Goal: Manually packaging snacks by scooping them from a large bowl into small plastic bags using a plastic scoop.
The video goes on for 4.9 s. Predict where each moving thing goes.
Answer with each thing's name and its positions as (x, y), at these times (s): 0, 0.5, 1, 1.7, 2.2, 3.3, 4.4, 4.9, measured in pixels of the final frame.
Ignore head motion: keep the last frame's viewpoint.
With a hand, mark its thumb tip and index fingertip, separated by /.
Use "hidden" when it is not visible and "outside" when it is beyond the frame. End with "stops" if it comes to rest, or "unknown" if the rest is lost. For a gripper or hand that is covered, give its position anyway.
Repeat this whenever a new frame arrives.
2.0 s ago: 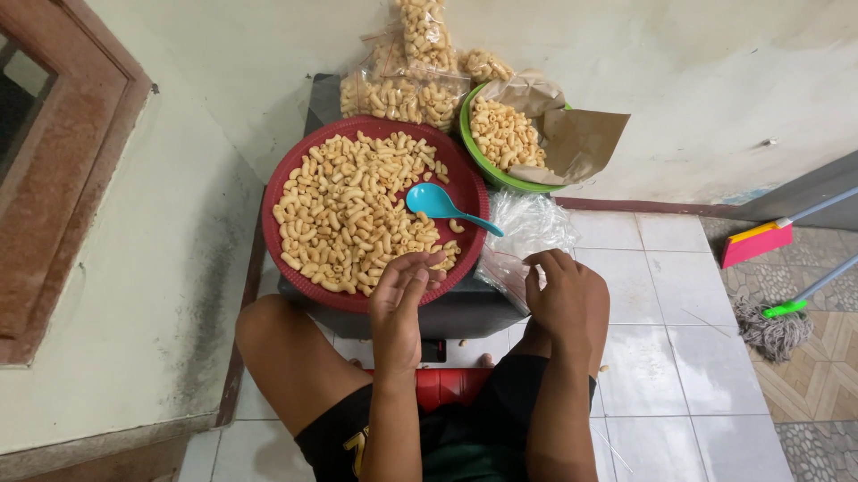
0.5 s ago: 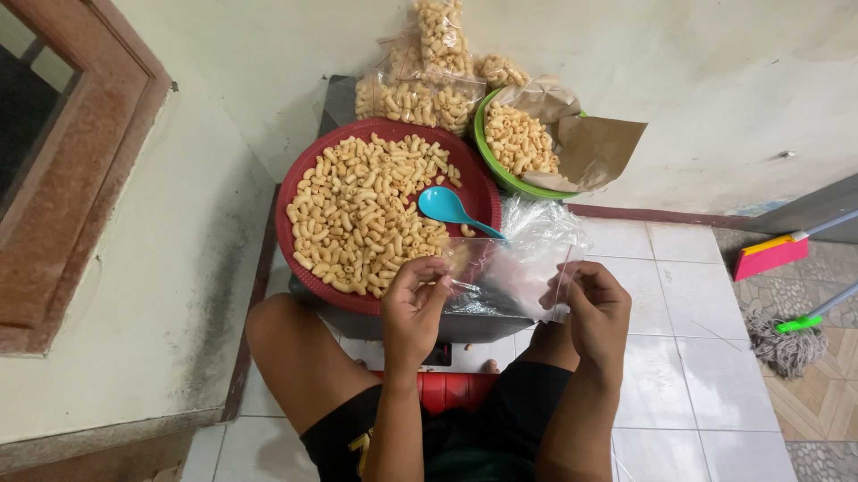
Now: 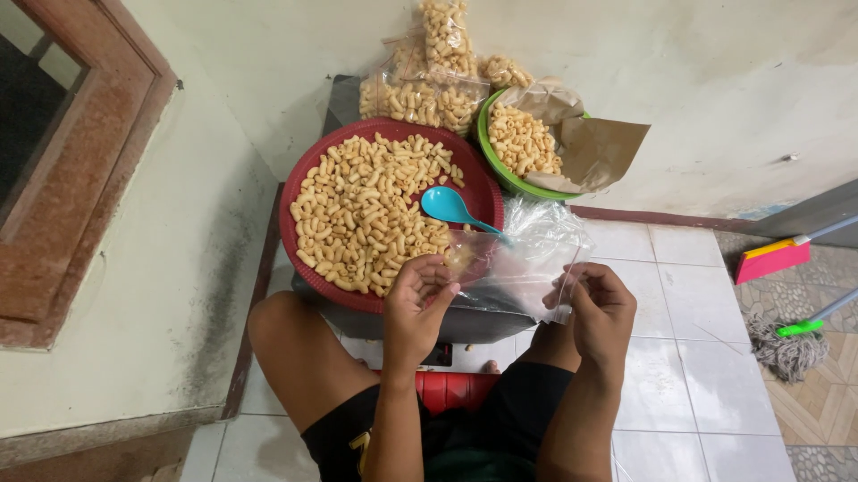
small clear plastic bag: (512, 273) (499, 263) (424, 284) (450, 270) (436, 302) (445, 309) (363, 282) (358, 281)
left hand: (457, 284)/(439, 258) (430, 273)/(419, 259) (494, 295)/(478, 313) (462, 295)/(448, 321) (501, 348)/(486, 264) (488, 336)/(479, 269) (387, 292)/(343, 255) (385, 290)/(341, 253)
right hand: (564, 277)/(566, 272) (558, 276)/(557, 270) (487, 288)/(486, 282) (506, 274)/(504, 273) (491, 297)/(491, 292) (471, 331)/(472, 323) (478, 213)/(487, 209) (481, 203)/(486, 197)

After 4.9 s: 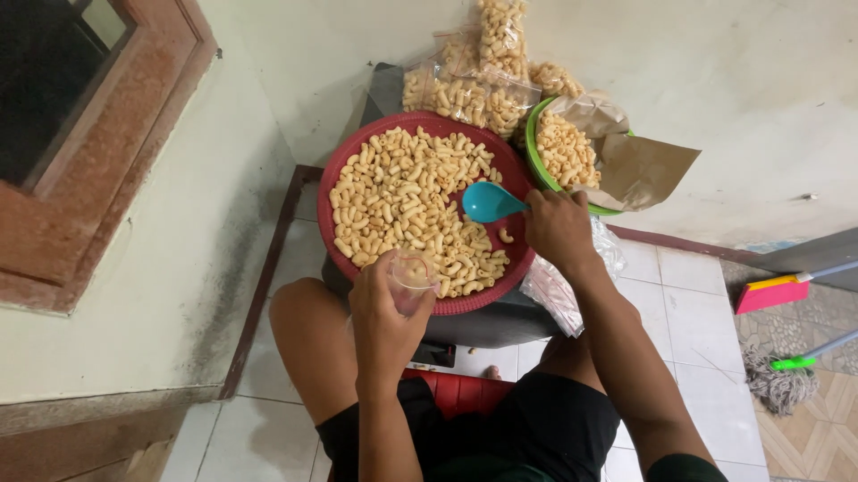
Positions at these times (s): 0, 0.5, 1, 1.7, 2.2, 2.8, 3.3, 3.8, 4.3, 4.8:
small clear plastic bag: (410, 281) (413, 281) (434, 281) (432, 280) (437, 281) (431, 280) stops
blue plastic scoop: (493, 204) (494, 218) (503, 202) (486, 223) (478, 221) (516, 205) (484, 229) (478, 232) (463, 235) (525, 214)
left hand: (435, 292)/(396, 251) (437, 292)/(400, 250) (455, 294)/(423, 252) (455, 292)/(419, 255) (456, 292)/(421, 255) (457, 288)/(415, 250) (456, 287)/(415, 250) (454, 288)/(414, 252) stops
right hand: (524, 212)/(529, 206) (523, 224)/(522, 215) (535, 221)/(534, 209) (515, 236)/(513, 230) (519, 239)/(516, 227) (548, 225)/(545, 219) (515, 243)/(514, 236) (509, 249)/(507, 237) (504, 249)/(499, 236) (563, 229)/(557, 226)

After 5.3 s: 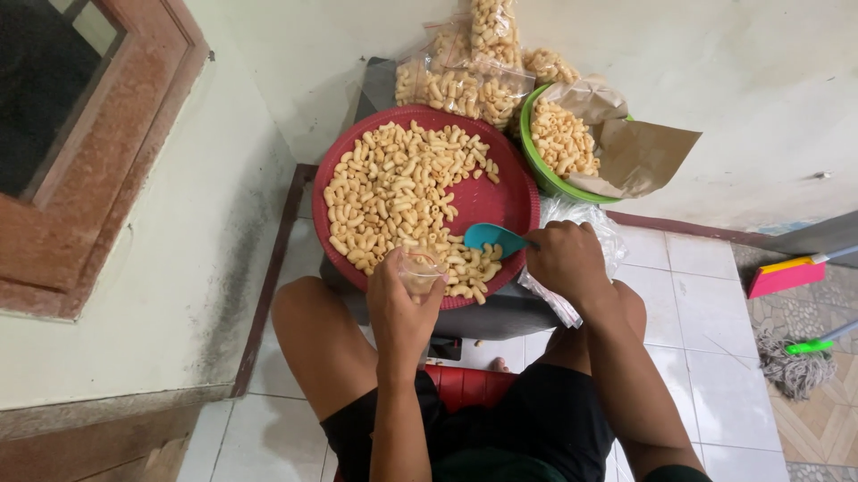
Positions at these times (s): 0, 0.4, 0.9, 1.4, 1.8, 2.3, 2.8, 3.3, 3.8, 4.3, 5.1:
blue plastic scoop: (495, 240) (492, 217) (462, 218) (488, 283) (513, 201) (491, 223) (462, 231) (520, 199) (489, 219) (481, 207) (484, 241)
left hand: (446, 280)/(403, 248) (449, 281)/(406, 247) (456, 282)/(413, 245) (436, 277)/(391, 243) (446, 279)/(402, 243) (456, 284)/(415, 246) (462, 281)/(417, 245) (461, 281)/(415, 242) (465, 281)/(418, 244) (467, 284)/(420, 246) (460, 281)/(412, 244)
right hand: (534, 247)/(529, 248) (526, 235)/(525, 226) (506, 235)/(504, 220) (528, 275)/(518, 271) (551, 221)/(546, 214) (521, 239)/(520, 234) (507, 247)/(505, 234) (553, 219)/(550, 216) (522, 238)/(522, 233) (525, 228)/(523, 217) (519, 250)/(517, 247)

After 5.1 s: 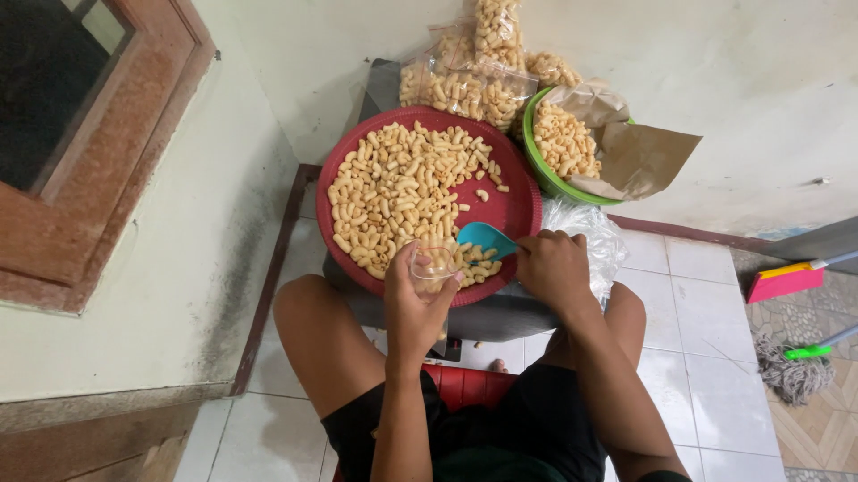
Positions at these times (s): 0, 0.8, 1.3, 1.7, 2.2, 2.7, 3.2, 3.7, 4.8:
blue plastic scoop: (487, 241) (474, 212) (505, 233) (475, 228) (468, 218) (500, 201) (473, 217) (466, 221) (473, 218)
right hand: (521, 250)/(520, 247) (518, 229)/(515, 216) (536, 245)/(536, 247) (504, 240)/(500, 236) (513, 233)/(507, 220) (535, 217)/(534, 209) (506, 231)/(503, 225) (512, 234)/(506, 220) (502, 229)/(502, 224)

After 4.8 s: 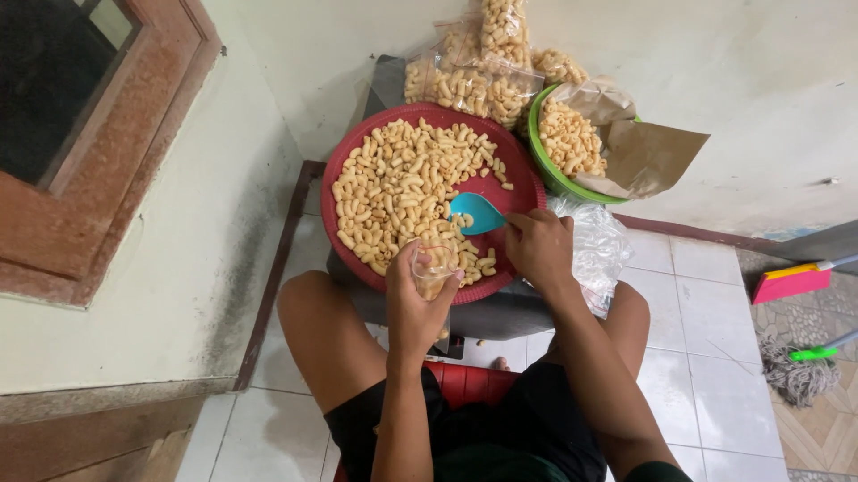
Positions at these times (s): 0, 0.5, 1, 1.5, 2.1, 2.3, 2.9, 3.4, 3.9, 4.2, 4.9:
blue plastic scoop: (477, 214) (470, 214) (503, 195) (472, 214) (466, 218) (483, 197) (472, 226) (466, 223) (501, 213) (468, 239) (465, 222)
right hand: (506, 226)/(506, 221) (515, 226)/(510, 215) (536, 211)/(534, 203) (505, 225)/(504, 220) (514, 229)/(509, 215) (527, 217)/(525, 205) (505, 238)/(506, 233) (512, 235)/(508, 222) (534, 225)/(531, 218) (499, 246)/(500, 241) (513, 235)/(507, 223)

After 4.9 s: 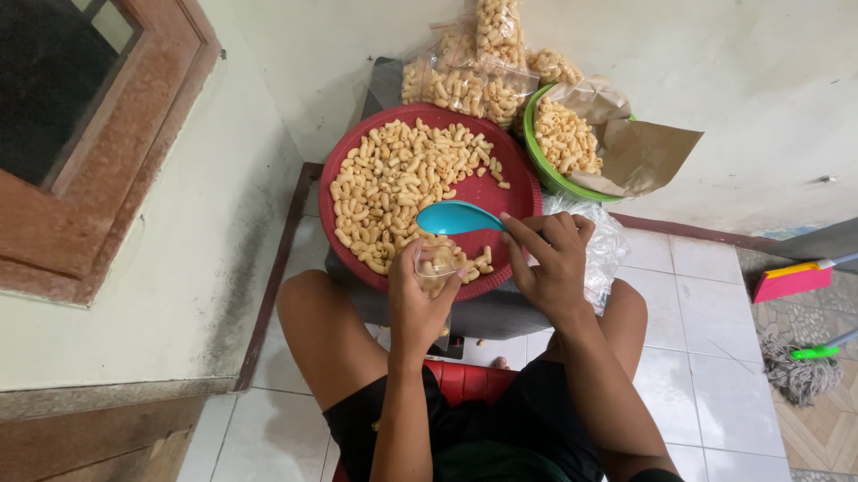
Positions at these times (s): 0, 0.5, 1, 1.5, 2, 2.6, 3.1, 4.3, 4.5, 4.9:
small clear plastic bag: (434, 272) (431, 273) (431, 272) (434, 273) (432, 272) (432, 272) (435, 272) (383, 287) (380, 288) (400, 289)
blue plastic scoop: (459, 218) (507, 221) (472, 240) (459, 226) (493, 216) (470, 233) (465, 221) (453, 246) (493, 211) (474, 241)
left hand: (465, 274)/(422, 240) (462, 273)/(420, 240) (460, 274)/(420, 241) (465, 272)/(423, 242) (462, 273)/(421, 241) (463, 272)/(422, 239) (466, 272)/(423, 239) (379, 268)/(353, 245) (374, 269)/(347, 247) (413, 269)/(384, 242)
right hand: (506, 230)/(499, 218) (543, 233)/(538, 228) (500, 248)/(502, 245) (500, 237)/(498, 229) (528, 227)/(527, 220) (501, 245)/(503, 239) (508, 234)/(507, 224) (492, 251)/(490, 246) (527, 229)/(526, 224) (504, 249)/(508, 248)

